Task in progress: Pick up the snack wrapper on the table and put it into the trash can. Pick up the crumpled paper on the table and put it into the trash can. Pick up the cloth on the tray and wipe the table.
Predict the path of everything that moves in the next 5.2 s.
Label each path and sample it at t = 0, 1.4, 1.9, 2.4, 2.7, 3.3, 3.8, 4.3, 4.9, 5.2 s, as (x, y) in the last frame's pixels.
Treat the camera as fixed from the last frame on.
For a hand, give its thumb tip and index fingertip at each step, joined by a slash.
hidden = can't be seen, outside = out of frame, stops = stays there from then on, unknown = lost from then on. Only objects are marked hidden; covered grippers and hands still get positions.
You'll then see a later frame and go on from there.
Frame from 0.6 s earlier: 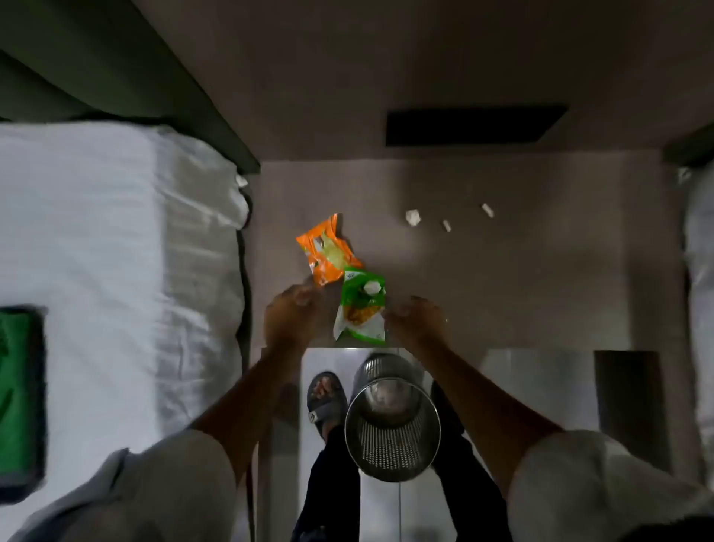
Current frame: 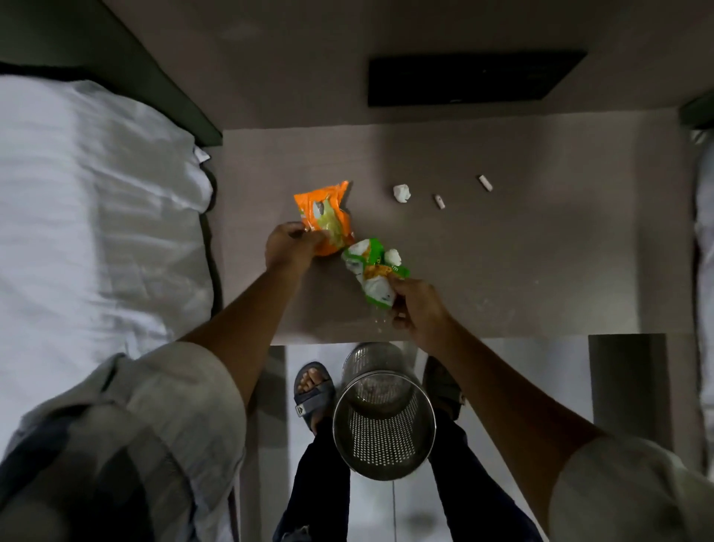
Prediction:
orange snack wrapper: (325, 217) (378, 395) stops
green snack wrapper: (376, 272) (401, 387) stops
crumpled white paper ball: (402, 193) (402, 193) (402, 193) (402, 237) hidden hidden hidden hidden hidden hidden
crumpled white paper ball: (393, 257) (407, 225) (407, 225) (382, 309) hidden hidden hidden hidden hidden hidden
left hand: (330, 233)/(318, 233) (378, 414)/(377, 416) (419, 228)/(399, 215) (389, 313)/(384, 303) (373, 405)/(373, 399) (427, 313)/(424, 305) (441, 201)/(427, 206) (411, 375)/(411, 383) (91, 408)/(86, 384) outside
right hand: (388, 278)/(383, 293) (441, 430)/(432, 430) (444, 198)/(437, 205) (405, 241)/(400, 224) (411, 385)/(414, 363) (486, 270)/(486, 273) (479, 187)/(485, 175) (434, 371)/(434, 387) (210, 368)/(196, 366) outside

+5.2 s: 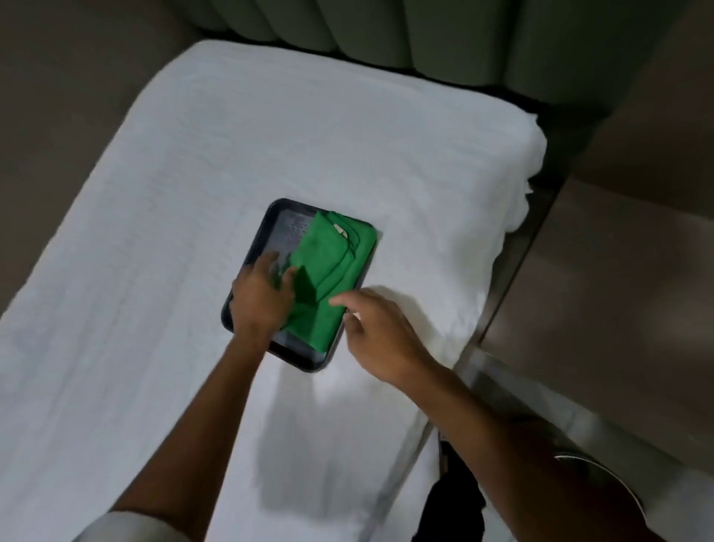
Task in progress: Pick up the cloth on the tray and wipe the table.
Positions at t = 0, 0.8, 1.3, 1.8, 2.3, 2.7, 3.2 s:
orange snack wrapper: (534, 479) (534, 479) (534, 479) (534, 479) (534, 479) (533, 498) hidden
green cloth: (328, 277) (322, 267) (335, 293) outside outside outside (644, 507)
perforated metal trash can: (591, 486) (591, 486) (591, 486) (591, 486) (569, 511) (591, 495) (566, 467)
left hand: (295, 272)/(278, 257) (334, 325)/(330, 318) (329, 278)/(321, 289) outside (547, 523)/(538, 481) (572, 517)/(556, 483) (542, 506)/(537, 463)
right hand: (349, 314)/(328, 299) (331, 285)/(313, 272) (391, 272)/(369, 253) outside/(679, 388) outside outside (615, 510)/(599, 458)

